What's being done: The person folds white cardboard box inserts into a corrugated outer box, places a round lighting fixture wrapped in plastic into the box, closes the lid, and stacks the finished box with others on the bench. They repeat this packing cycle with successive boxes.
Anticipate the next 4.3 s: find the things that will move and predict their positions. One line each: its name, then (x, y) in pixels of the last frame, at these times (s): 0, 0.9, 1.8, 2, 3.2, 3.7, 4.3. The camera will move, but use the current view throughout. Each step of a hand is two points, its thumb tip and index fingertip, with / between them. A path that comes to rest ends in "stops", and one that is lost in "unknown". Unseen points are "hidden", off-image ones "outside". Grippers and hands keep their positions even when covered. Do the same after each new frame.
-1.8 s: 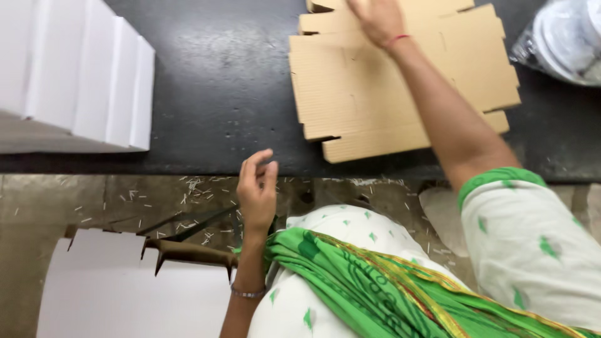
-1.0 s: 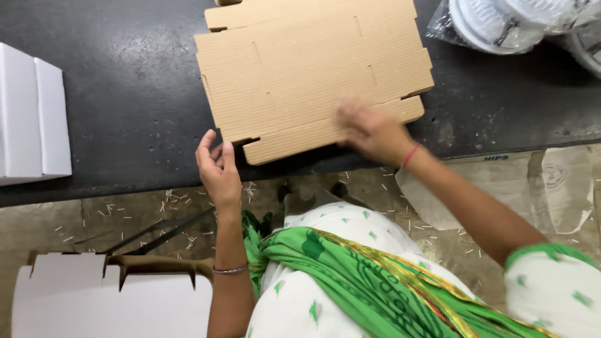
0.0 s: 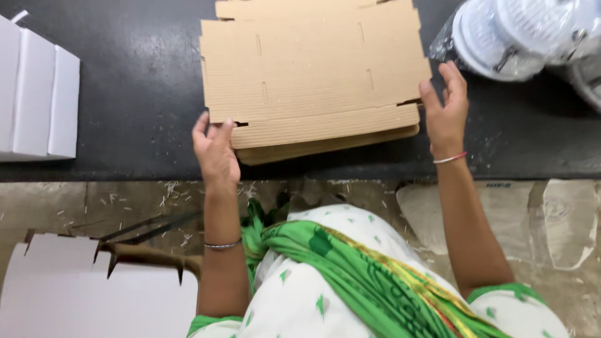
white and brown folding cardboard box: (315, 64) (314, 71) (330, 79) (329, 84) (338, 101) (338, 100) (332, 107)
left hand: (228, 121)/(206, 112) (254, 127)/(246, 103) (260, 39)/(260, 52) (279, 49)/(254, 31) (309, 32)/(302, 42) outside/(276, 25) (299, 195)/(291, 163)
right hand: (423, 84)/(437, 67) (408, 94)/(404, 79) (381, 28)/(377, 42) (373, 47)/(399, 31) (357, 61)/(378, 55) outside/(400, 25) (368, 202)/(373, 187)

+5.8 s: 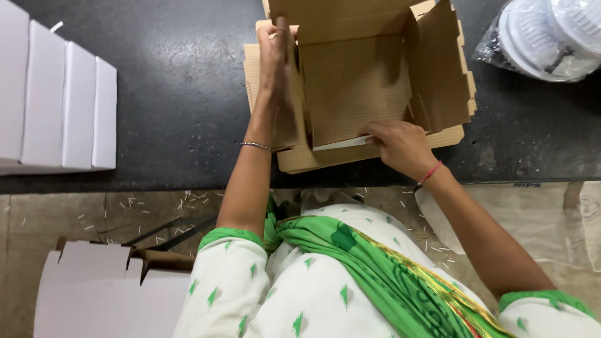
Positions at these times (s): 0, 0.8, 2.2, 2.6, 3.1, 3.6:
white and brown folding cardboard box: (357, 84) (358, 85) (339, 71) (336, 63) (332, 62) (325, 56)
left hand: (281, 22)/(283, 28) (303, 56)/(270, 30) (345, 139)/(351, 116) (329, 120)/(336, 105) (356, 113)/(347, 115) (353, 100)/(344, 92)
right hand: (377, 140)/(364, 131) (328, 133)/(337, 117) (452, 63)/(435, 46) (419, 83)/(406, 68) (413, 70)/(391, 74) (384, 86)/(371, 67)

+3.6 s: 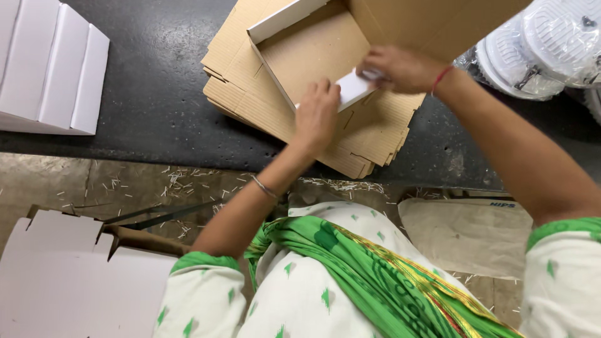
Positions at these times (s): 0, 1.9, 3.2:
white and brown folding cardboard box: (317, 56) (342, 72) (337, 72)
round white light fixture in plastic wrap: (565, 38) (397, 63) (330, 76)
left hand: (340, 103)/(332, 93) (285, 98)/(274, 69) outside
right hand: (372, 93)/(361, 74) (446, 55)/(467, 42) unknown

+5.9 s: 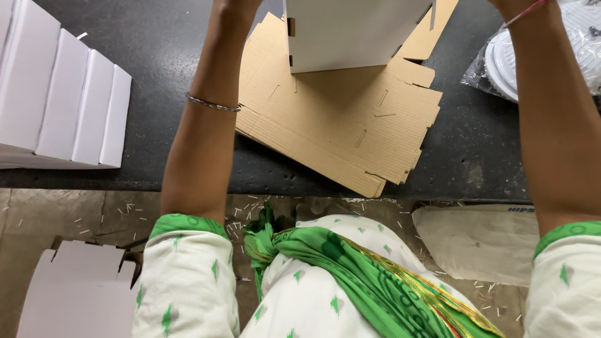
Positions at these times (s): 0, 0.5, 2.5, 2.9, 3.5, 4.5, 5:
white and brown folding cardboard box: hidden (349, 26) outside hidden hidden hidden hidden
white and brown folding cardboard box: (331, 101) (331, 101) (331, 101) (328, 90) (348, 106) (347, 106) (353, 101)
stack of flat brown cardboard blanks: (331, 105) (331, 105) (331, 105) (327, 96) (347, 111) stops

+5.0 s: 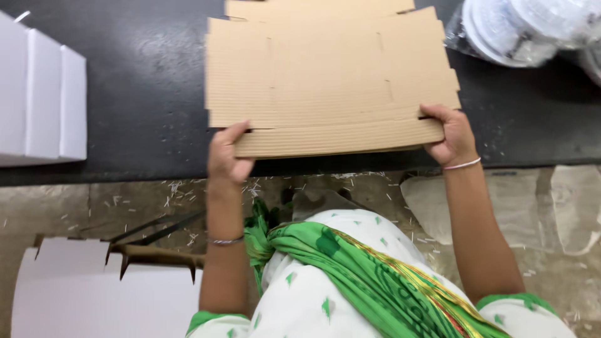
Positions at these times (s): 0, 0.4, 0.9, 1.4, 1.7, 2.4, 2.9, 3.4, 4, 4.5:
white and brown folding cardboard box: (329, 71) (330, 80) (334, 70) (331, 79) (330, 87) (327, 82) (326, 79) (332, 68) (334, 78) (342, 74)
left hand: (242, 121)/(245, 113) (337, 133)/(310, 98) (269, 26)/(270, 43) (288, 45)/(279, 19) (305, 49)/(294, 31) (221, 18)/(238, 16) (299, 150)/(296, 122) (219, 75)/(225, 52) (242, 4)/(276, 17) (284, 37)/(266, 26)
right hand: (431, 101)/(428, 96) (349, 113)/(376, 81) (402, 19)/(387, 31) (363, 39)/(389, 14) (355, 48)/(363, 30) (417, 2)/(396, 8) (369, 164)/(368, 153) (350, 128)/(345, 125) (352, 130)/(348, 126) (338, 135)/(313, 128)

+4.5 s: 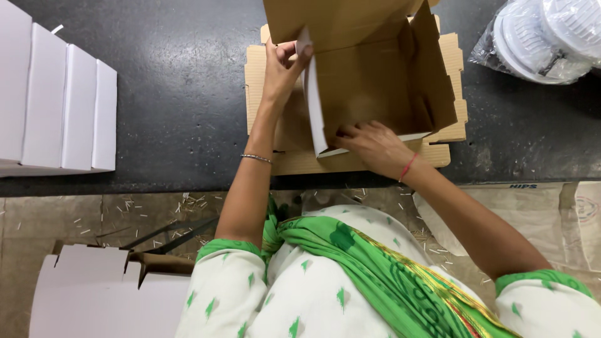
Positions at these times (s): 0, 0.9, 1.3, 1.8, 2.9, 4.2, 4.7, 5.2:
white and brown folding cardboard box: (368, 89) (390, 68) (389, 65) (365, 81) (337, 72) (370, 97) (372, 100) (365, 99)
small white cardboard scrap strip: hidden hidden (353, 72) (353, 72) (353, 72) (353, 72) (370, 113) hidden
left hand: (308, 50)/(289, 39) (371, 133)/(359, 112) (376, 111)/(359, 104) (334, 119)/(347, 97) (360, 123)/(352, 123) (402, 158)/(395, 121) (354, 159)/(367, 151) (355, 155)/(363, 149)
right hand: (360, 149)/(335, 141) (398, 133)/(391, 116) (388, 118)/(397, 113) (461, 65)/(443, 54) (411, 88)/(394, 87) (415, 61)/(399, 54) (367, 119)/(379, 116) (580, 63)/outside

